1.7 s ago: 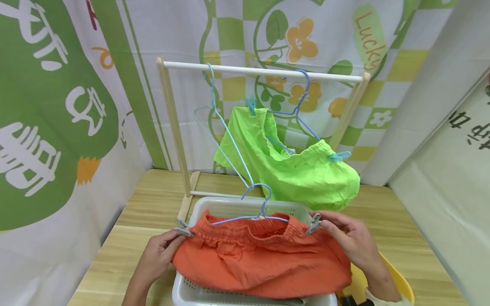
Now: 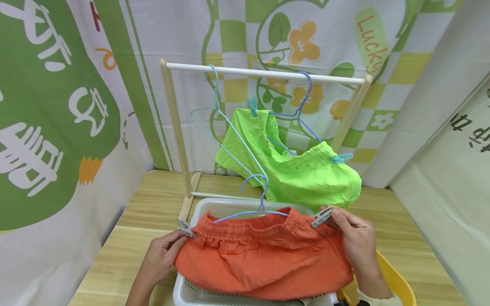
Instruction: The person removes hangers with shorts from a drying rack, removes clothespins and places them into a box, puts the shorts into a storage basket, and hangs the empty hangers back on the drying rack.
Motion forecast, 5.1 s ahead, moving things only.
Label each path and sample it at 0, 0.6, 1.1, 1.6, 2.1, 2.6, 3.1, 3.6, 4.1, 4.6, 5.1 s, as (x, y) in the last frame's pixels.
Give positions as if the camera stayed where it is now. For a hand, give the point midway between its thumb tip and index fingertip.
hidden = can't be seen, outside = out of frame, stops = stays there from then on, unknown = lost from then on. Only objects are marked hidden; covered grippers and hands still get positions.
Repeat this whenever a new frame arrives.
gray clothespin: (322, 218) (339, 214) (342, 220) (346, 229) (347, 231) hidden hidden hidden hidden hidden hidden
right hand: (333, 207) (351, 208) (349, 216) (347, 227) (349, 228) (349, 225) (320, 216) (271, 212) (238, 224) (197, 218) (181, 221)

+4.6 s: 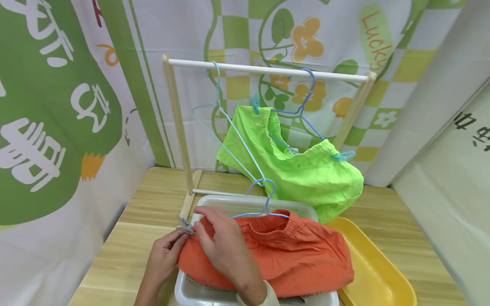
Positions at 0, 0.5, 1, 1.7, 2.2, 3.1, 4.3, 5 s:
gray clothespin: (186, 227) (184, 224) hidden hidden hidden (246, 237) (367, 225) (352, 244)
right hand: (199, 215) (183, 218) (179, 226) (182, 228) (184, 229) (249, 232) (372, 221) (364, 226)

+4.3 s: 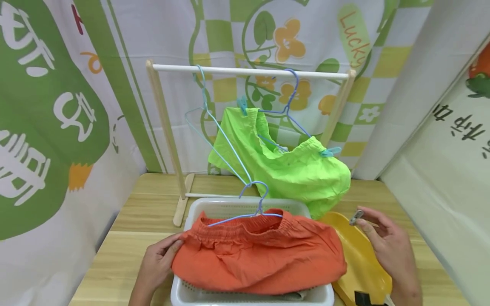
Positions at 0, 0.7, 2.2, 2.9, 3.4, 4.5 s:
gray clothespin: (356, 218) (344, 237) hidden hidden hidden hidden
left hand: (190, 235) (190, 236) (197, 227) (214, 227) (220, 225) (234, 221)
right hand: (361, 214) (354, 219) (319, 226) (322, 226) (317, 225) (314, 227)

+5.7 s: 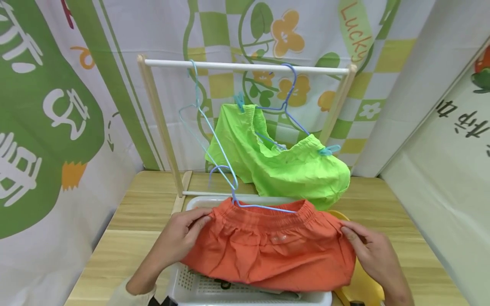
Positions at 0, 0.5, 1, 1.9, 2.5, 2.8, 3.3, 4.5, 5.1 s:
orange shorts: (269, 248) (269, 244) (268, 245) (268, 253) (267, 255) (265, 256) (262, 258) stops
blue wire hanger: (236, 205) (225, 198) (221, 197) (241, 212) (246, 216) (249, 217) (250, 219) (260, 212) (270, 205)
left hand: (219, 215) (209, 211) (207, 211) (220, 223) (225, 225) (227, 225) (227, 227) (214, 234) (210, 237)
right hand: (342, 225) (353, 227) (351, 230) (336, 229) (327, 230) (319, 233) (311, 239) (324, 226) (332, 217)

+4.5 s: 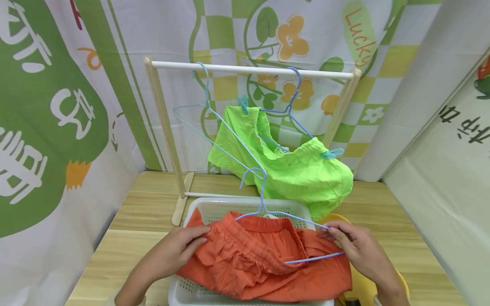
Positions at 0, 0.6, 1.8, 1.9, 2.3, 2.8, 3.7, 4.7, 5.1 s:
blue wire hanger: (263, 214) (272, 207) (291, 198) (291, 198) (294, 192) (295, 172) (276, 134) (262, 107) (258, 119)
left hand: (217, 235) (213, 238) (210, 243) (211, 243) (211, 244) (214, 247) (225, 255) stops
right hand: (327, 229) (334, 220) (355, 217) (355, 216) (359, 212) (354, 202) (329, 167) (311, 143) (306, 149)

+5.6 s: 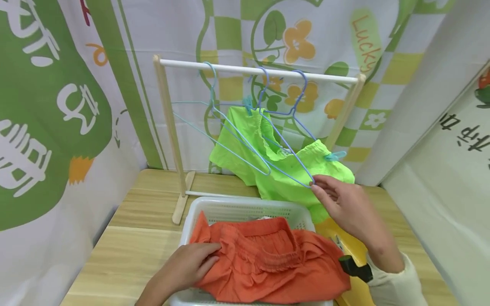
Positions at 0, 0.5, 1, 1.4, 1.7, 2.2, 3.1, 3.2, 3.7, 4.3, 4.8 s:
orange shorts: (268, 261) (265, 261) (264, 261) (263, 261) (260, 260) (255, 260) (254, 261) (255, 261) (260, 261) (259, 260) (245, 260)
left hand: (225, 253) (218, 236) (225, 242) (227, 244) stops
right hand: (314, 184) (330, 238) (321, 262) (318, 255) (311, 249) (289, 244) (290, 244) (295, 243) (330, 261) (316, 256) (281, 249)

